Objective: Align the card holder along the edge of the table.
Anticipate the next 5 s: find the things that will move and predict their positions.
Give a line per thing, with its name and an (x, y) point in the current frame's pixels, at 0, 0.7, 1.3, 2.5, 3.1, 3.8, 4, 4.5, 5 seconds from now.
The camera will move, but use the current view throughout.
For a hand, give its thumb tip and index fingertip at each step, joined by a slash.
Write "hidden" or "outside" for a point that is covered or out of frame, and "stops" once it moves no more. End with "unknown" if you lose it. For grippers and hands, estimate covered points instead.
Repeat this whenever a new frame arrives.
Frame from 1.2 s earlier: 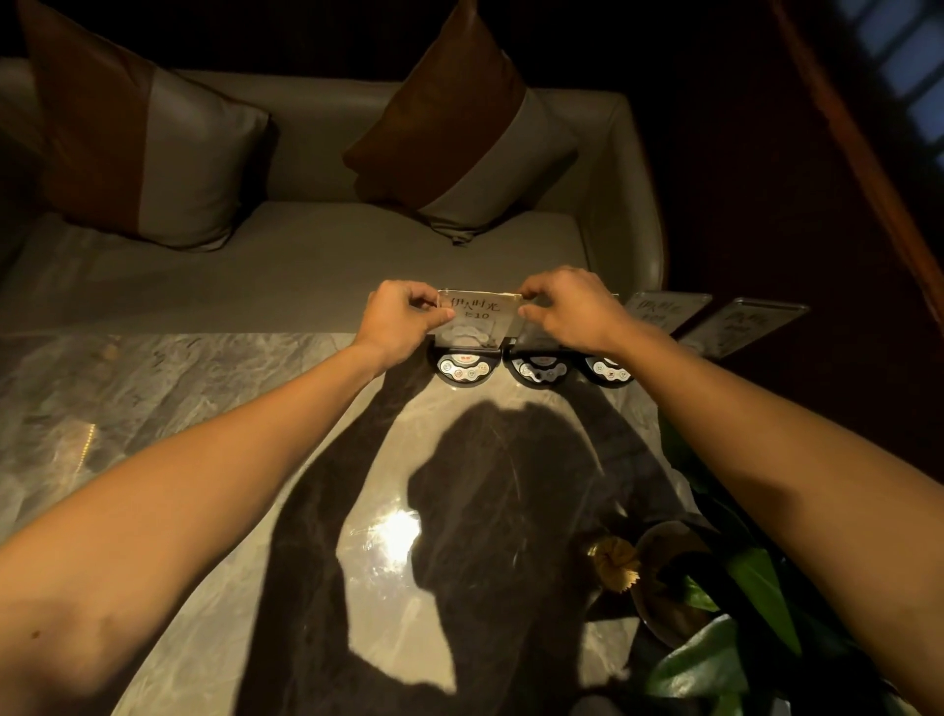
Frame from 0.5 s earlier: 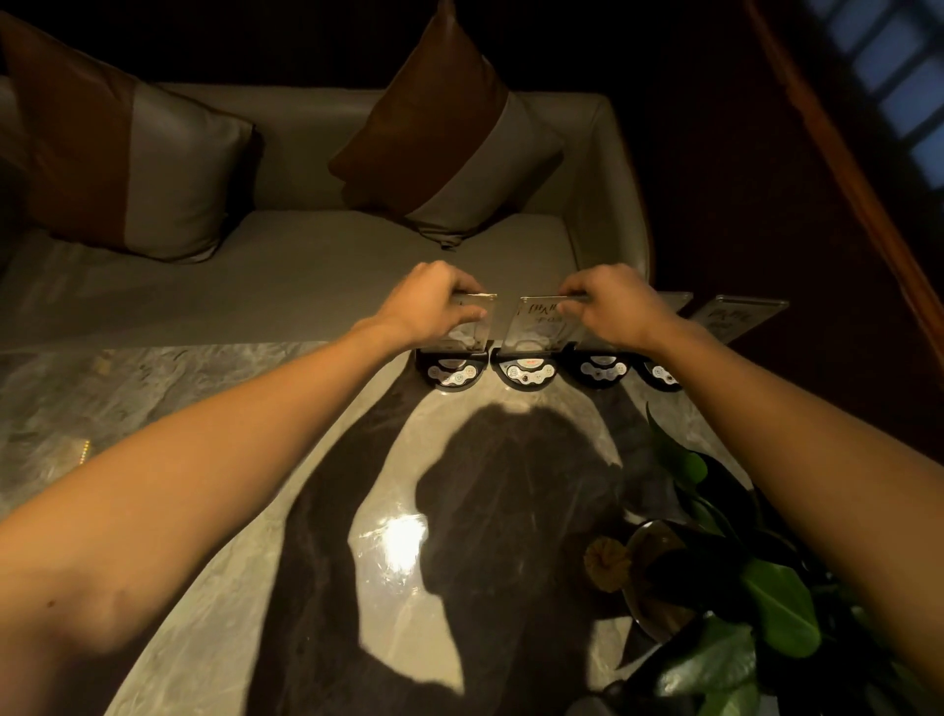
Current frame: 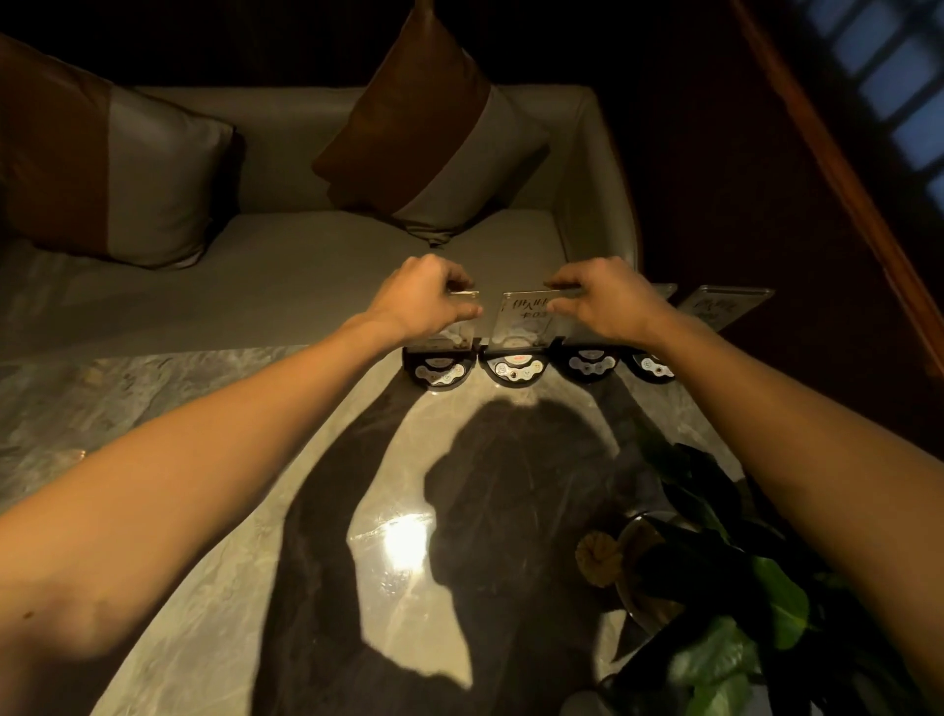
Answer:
clear card holder with black base: (524, 334) (535, 332) (536, 332) (538, 340) (539, 341) (541, 320) stops
clear card holder with black base: (602, 340) (644, 327) (649, 330) (656, 330) (659, 329) (675, 333) stops
left hand: (483, 308)/(472, 283) (565, 300)/(564, 299) (563, 297)/(564, 289) (598, 304)/(600, 293) (601, 305)/(602, 289) (651, 300)/(649, 294) (649, 298)/(645, 297) (652, 299)/(653, 291) (650, 300)/(654, 291)
right hand: (550, 303)/(546, 279) (661, 292)/(645, 279) (663, 295)/(647, 283) (660, 294)/(642, 284) (662, 302)/(647, 274) (740, 307)/(717, 295) stops

